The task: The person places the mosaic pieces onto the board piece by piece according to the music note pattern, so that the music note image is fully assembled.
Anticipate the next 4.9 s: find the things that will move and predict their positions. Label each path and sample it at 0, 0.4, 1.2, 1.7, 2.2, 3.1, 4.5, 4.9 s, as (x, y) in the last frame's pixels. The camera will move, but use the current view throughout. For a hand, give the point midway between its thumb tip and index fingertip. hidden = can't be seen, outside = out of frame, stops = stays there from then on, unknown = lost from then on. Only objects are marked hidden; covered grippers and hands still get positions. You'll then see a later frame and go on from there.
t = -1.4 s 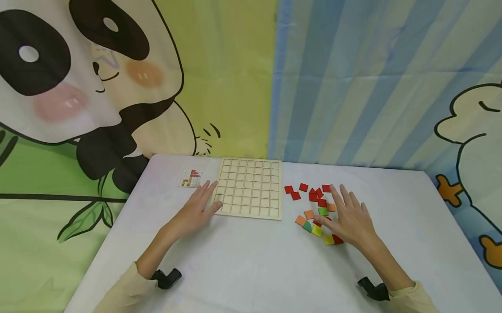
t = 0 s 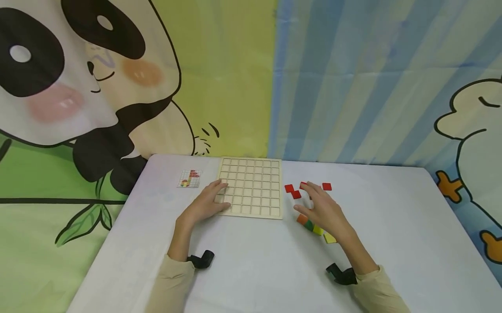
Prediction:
dark green quarter-circle tile: (309, 225) (309, 225) (309, 225) (309, 225) (309, 225) (308, 223) (301, 202) (294, 206)
right hand: (297, 198) (312, 192) (333, 189) (322, 195) (321, 196) (306, 227) (298, 207) (290, 211)

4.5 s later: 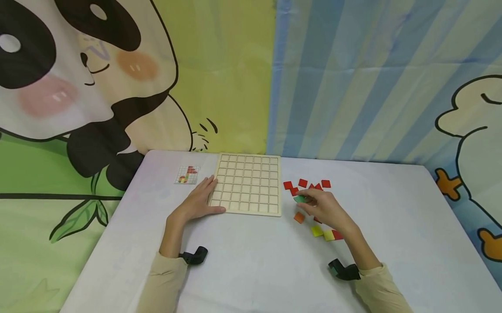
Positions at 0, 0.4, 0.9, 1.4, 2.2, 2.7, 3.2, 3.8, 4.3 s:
dark green quarter-circle tile: (300, 199) (292, 204) (244, 207) hidden hidden (225, 204) stops
right hand: (297, 204) (288, 209) (240, 212) (221, 208) (221, 209) (239, 194) (329, 179) (327, 211) (322, 219)

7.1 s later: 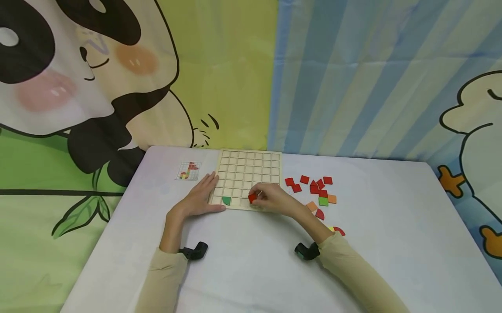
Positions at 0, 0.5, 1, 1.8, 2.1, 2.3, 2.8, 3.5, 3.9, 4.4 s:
right hand: (250, 202) (243, 204) (240, 204) (295, 228) (316, 214) (322, 210) (323, 216) (325, 219) (323, 218) (321, 210)

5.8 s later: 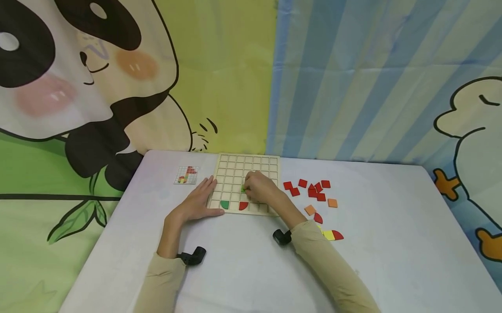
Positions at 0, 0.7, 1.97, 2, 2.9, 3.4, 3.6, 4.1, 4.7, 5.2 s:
red square tile: (325, 183) (325, 183) (325, 183) (325, 183) (330, 187) (330, 186) (331, 186) (273, 172) (248, 173) (246, 172)
right hand: (243, 192) (280, 198) (325, 184) (326, 184) (329, 192) (329, 192) (331, 190) (271, 177) (244, 176) (245, 176)

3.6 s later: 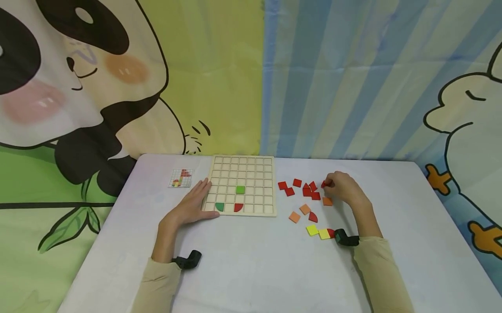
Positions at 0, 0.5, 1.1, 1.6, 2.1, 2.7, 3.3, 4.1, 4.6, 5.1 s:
red square tile: (325, 184) (267, 172) (242, 174) stops
right hand: (325, 189) (264, 177) (238, 178) (239, 177) (239, 180) (266, 191) (283, 181) (309, 168) (310, 176) (306, 188)

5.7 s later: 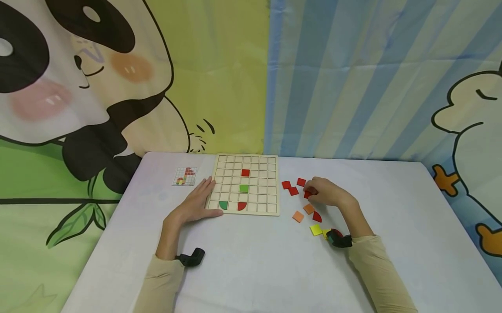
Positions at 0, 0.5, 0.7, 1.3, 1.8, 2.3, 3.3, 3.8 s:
red square tile: (307, 194) (309, 194) (308, 194) (297, 186) (290, 180) (252, 158) (246, 157) (247, 158)
right hand: (305, 197) (305, 197) (305, 197) (295, 189) (288, 182) (249, 160) (243, 159) (243, 159)

